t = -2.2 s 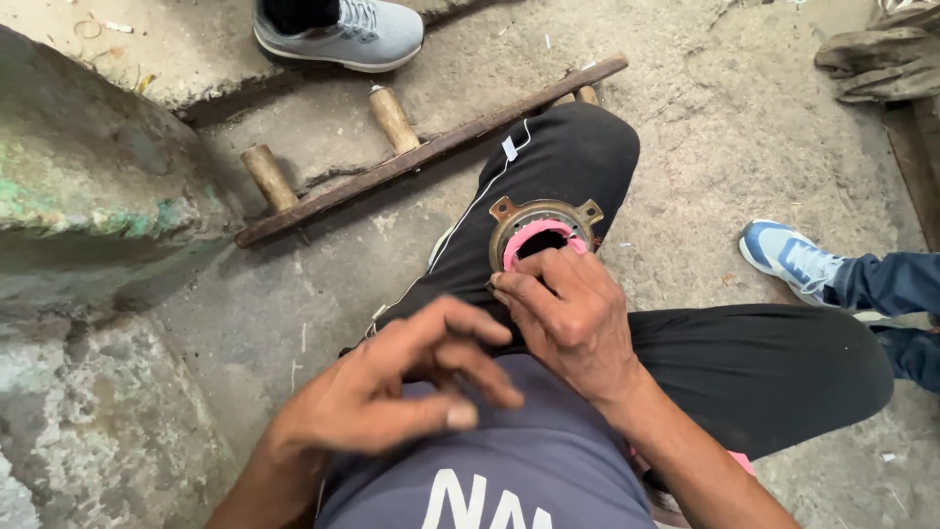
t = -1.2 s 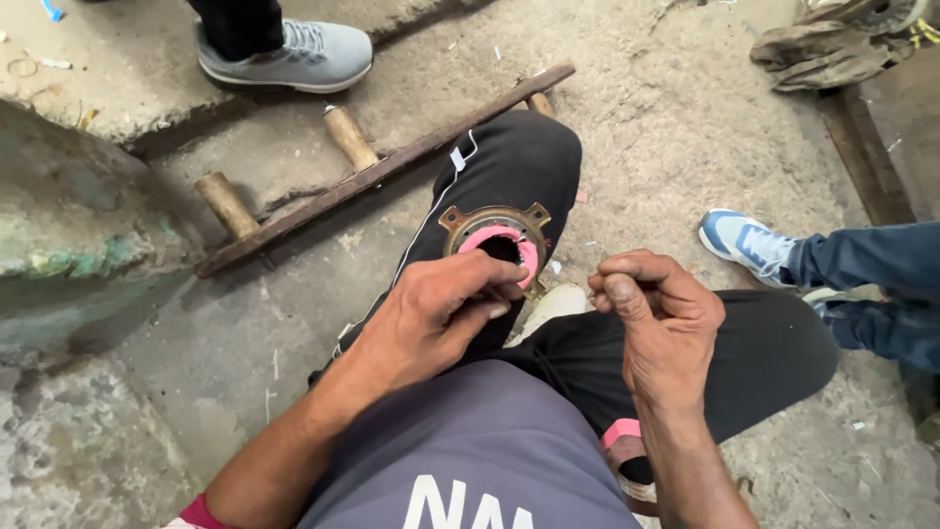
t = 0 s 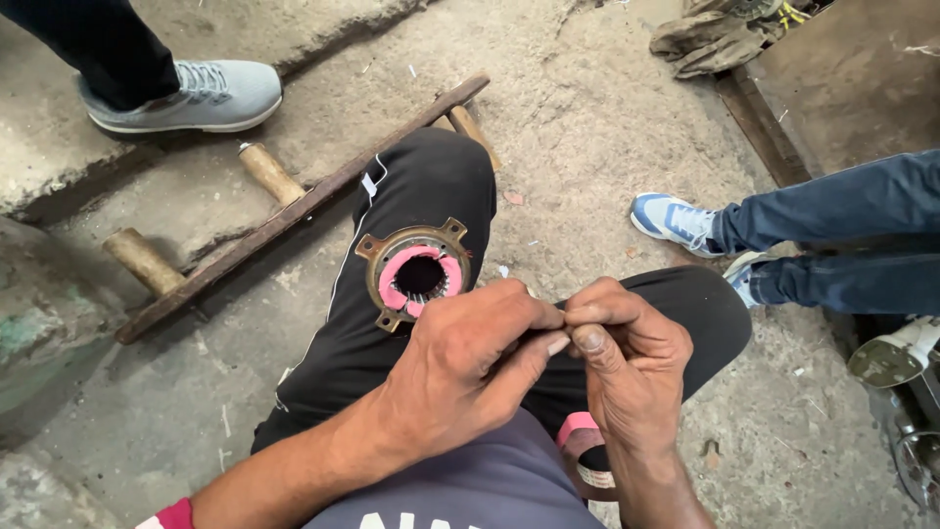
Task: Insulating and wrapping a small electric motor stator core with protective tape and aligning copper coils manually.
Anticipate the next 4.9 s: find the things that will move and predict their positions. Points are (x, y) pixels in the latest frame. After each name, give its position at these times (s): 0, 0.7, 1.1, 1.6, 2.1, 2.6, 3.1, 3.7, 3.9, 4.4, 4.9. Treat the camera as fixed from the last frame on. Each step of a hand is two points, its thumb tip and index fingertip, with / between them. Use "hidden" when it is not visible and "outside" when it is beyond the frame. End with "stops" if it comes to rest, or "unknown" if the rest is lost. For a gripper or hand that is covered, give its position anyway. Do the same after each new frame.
round metal motor stator with copper coils: (419, 275) (419, 275) (419, 275) (419, 275) (421, 271) (424, 277) (427, 276) (431, 273) (432, 273) (435, 262) (435, 262)
left hand: (558, 343)/(556, 326) (561, 358)/(562, 343) (491, 377)/(497, 358) (450, 352)/(452, 340) (416, 320)/(414, 305) (399, 319)/(400, 301) (394, 324)/(394, 306) (390, 321)/(392, 311) (382, 303)/(381, 304) (404, 371)/(386, 335) (451, 414)/(441, 384)
right hand: (579, 336)/(578, 316) (580, 342)/(589, 332) (525, 344)/(519, 326) (477, 361)/(468, 355) (458, 337)/(449, 334) (425, 314)/(415, 297) (412, 324)/(406, 312) (410, 319)/(408, 298) (441, 300)/(444, 275) (490, 343)/(487, 329) (464, 346)/(453, 339)

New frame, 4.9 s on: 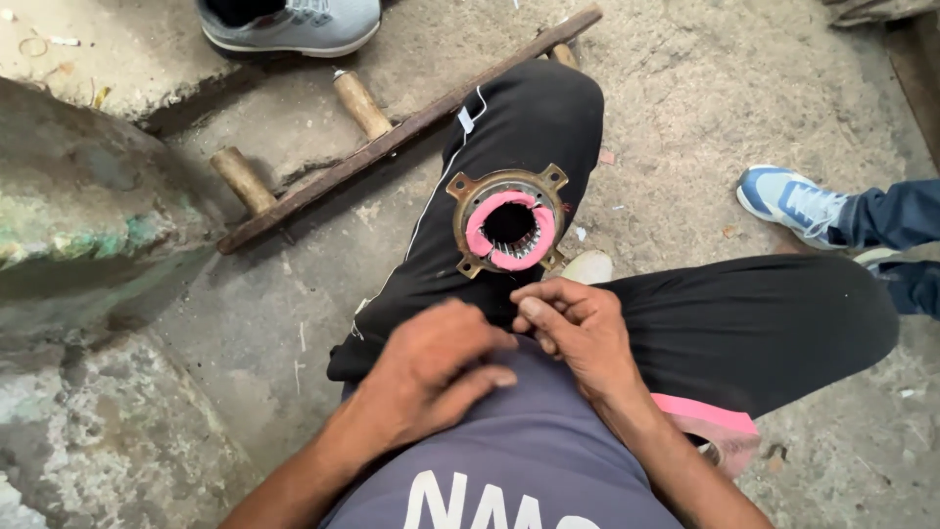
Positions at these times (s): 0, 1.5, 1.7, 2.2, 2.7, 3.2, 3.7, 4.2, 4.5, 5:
round metal motor stator with copper coils: (508, 223) (508, 223) (508, 223) (508, 223) (512, 213) (515, 214) (525, 212) stops
left hand: (507, 377)/(502, 345) (584, 341)/(601, 319) (562, 324)/(584, 303) (538, 287)/(546, 268) (518, 277)/(531, 259) (514, 278)/(527, 262) (470, 250)/(472, 218) (492, 214)/(485, 152) stops
right hand: (528, 308)/(517, 298) (599, 346)/(609, 343) (591, 331)/(584, 323) (557, 310)/(548, 304) (539, 287)/(547, 270) (531, 291)/(531, 278) (572, 273)/(585, 254) (507, 279)/(525, 240) (503, 269)/(519, 240) (502, 257)/(503, 241)

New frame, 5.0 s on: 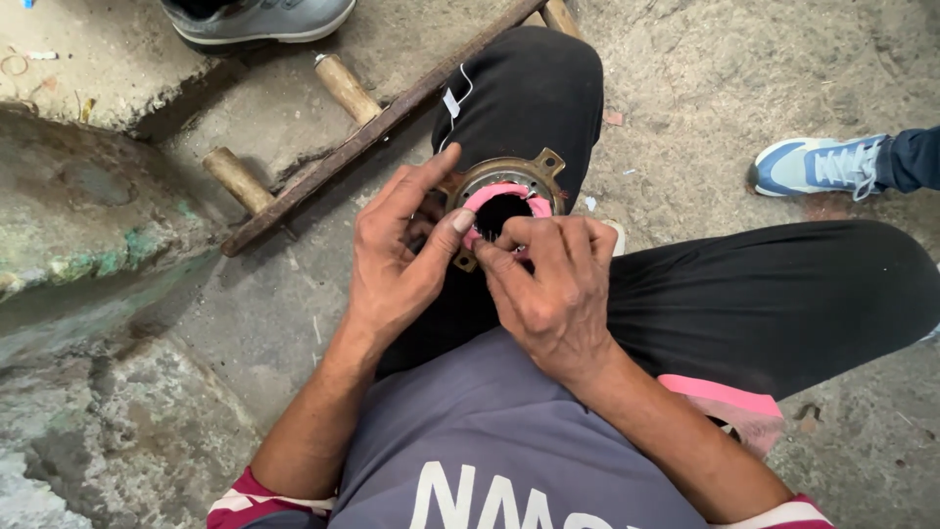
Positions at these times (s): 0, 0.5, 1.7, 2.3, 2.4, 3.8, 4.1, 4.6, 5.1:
round metal motor stator with copper coils: (504, 213) (503, 215) (500, 216) (525, 232) (524, 231) (524, 190) (526, 194) (523, 199) (513, 206)
left hand: (465, 214)/(456, 148) (463, 213)/(454, 149) (432, 191)/(449, 171) (434, 211)/(447, 182) (434, 216)/(444, 186) (463, 246)/(457, 197) (460, 241)/(457, 198) (453, 217)/(457, 182) (488, 215)/(457, 153)
right hand: (483, 258)/(481, 243) (483, 256)/(479, 239) (555, 256)/(559, 246) (601, 259)/(613, 244) (603, 264)/(610, 239) (572, 118)/(563, 89) (609, 138)/(606, 85) (590, 191)/(579, 148) (562, 223)/(588, 176)

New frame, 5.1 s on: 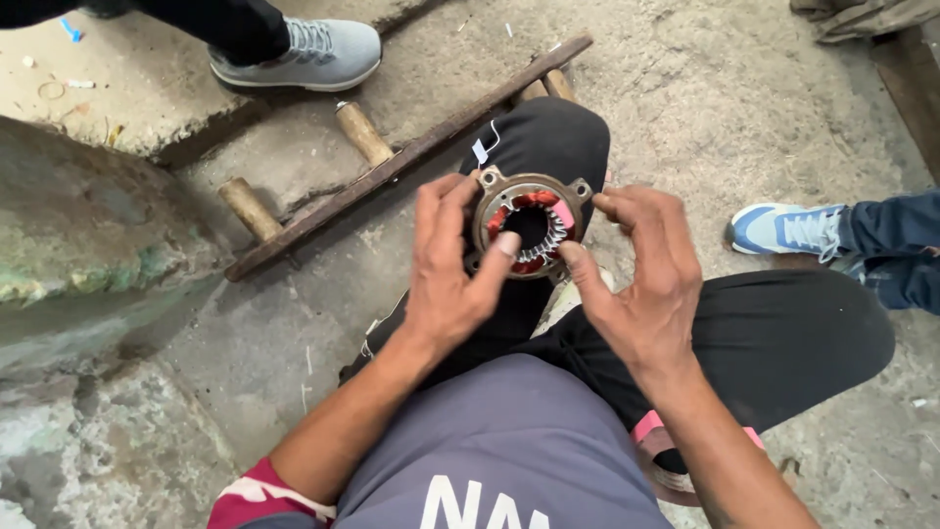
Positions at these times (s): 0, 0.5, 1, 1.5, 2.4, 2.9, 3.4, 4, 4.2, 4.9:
round metal motor stator with copper coils: (527, 226) (520, 229) (520, 230) (520, 227) (554, 212) stops
roll of pink tape: (687, 458) (687, 458) (687, 458) (687, 458) (687, 458) (692, 453) (731, 388) (688, 320) (694, 320) (695, 345)
left hand: (504, 233)/(479, 177) (511, 224)/(481, 167) (509, 227)/(512, 194) (518, 220)/(512, 178) (521, 196)/(548, 167) (508, 228)/(508, 167) (653, 448)/(675, 386) (675, 341)/(680, 331) (667, 365)/(675, 336) (619, 397)/(670, 362)
right hand: (573, 242)/(597, 201) (547, 208)/(559, 188) (551, 201)/(563, 190) (540, 240)/(565, 202) (575, 238)/(608, 191) (719, 475)/(742, 441) (695, 431)/(775, 444) (617, 375)/(700, 375) (670, 417)/(711, 351) (622, 402)/(755, 303)

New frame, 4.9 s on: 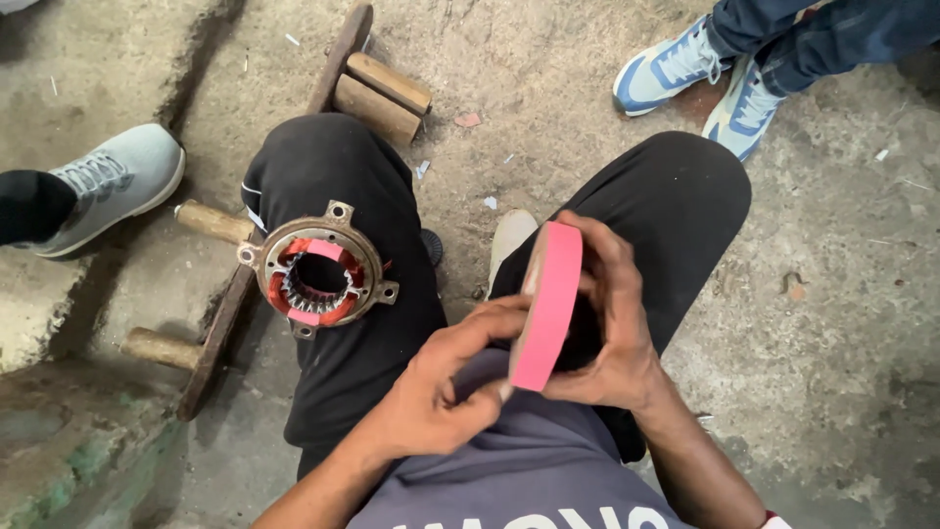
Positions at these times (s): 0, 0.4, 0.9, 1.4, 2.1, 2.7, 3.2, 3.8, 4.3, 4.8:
roll of pink tape: (546, 306) (537, 303) (559, 295) (516, 319) (509, 326) (514, 324) (518, 325) (544, 334) (563, 345) (559, 379)
left hand: (507, 392)/(534, 333) (516, 378)/(539, 305) (507, 342)/(489, 295) (519, 368)/(527, 343) (532, 378)/(521, 360) (532, 379)/(528, 359) (547, 386)/(539, 352) (561, 409)/(555, 374) (564, 435)/(553, 389) (581, 386)/(575, 327)
right hand: (525, 386)/(594, 222) (525, 389)/(606, 242) (561, 345)/(600, 316) (560, 339)/(574, 318) (563, 330)/(561, 328) (553, 338)/(564, 328) (541, 344)/(556, 320) (567, 287)/(592, 291) (593, 288)/(610, 292) (580, 312)/(604, 310)

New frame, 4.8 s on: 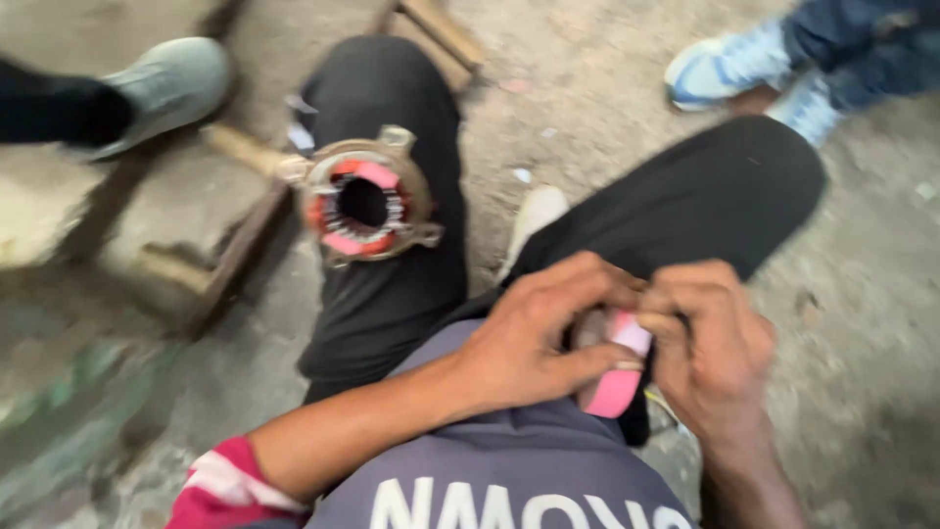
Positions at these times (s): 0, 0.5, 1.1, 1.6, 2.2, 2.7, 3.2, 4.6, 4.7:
roll of pink tape: (609, 360) (619, 370) (662, 347) (687, 299) (647, 360) (645, 361) (654, 354) (752, 355) (732, 339)
large metal scissors: hidden hidden (632, 401) (668, 389) (744, 364) (748, 410) (740, 399) (693, 378) (693, 378)
short strip of pink tape: hidden hidden hidden hidden hidden hidden (678, 355) (697, 365) (677, 312)
left hand: (632, 370)/(635, 309) (628, 387)/(629, 339) (649, 346)/(646, 348) (716, 314)/(704, 299) (655, 342)/(659, 327) (667, 353)/(653, 342) (674, 373)/(658, 356) (714, 387)/(695, 388) (690, 326)/(681, 332)
right hand: (640, 295)/(666, 297) (634, 321)/(660, 318) (629, 420)/(636, 414) unknown

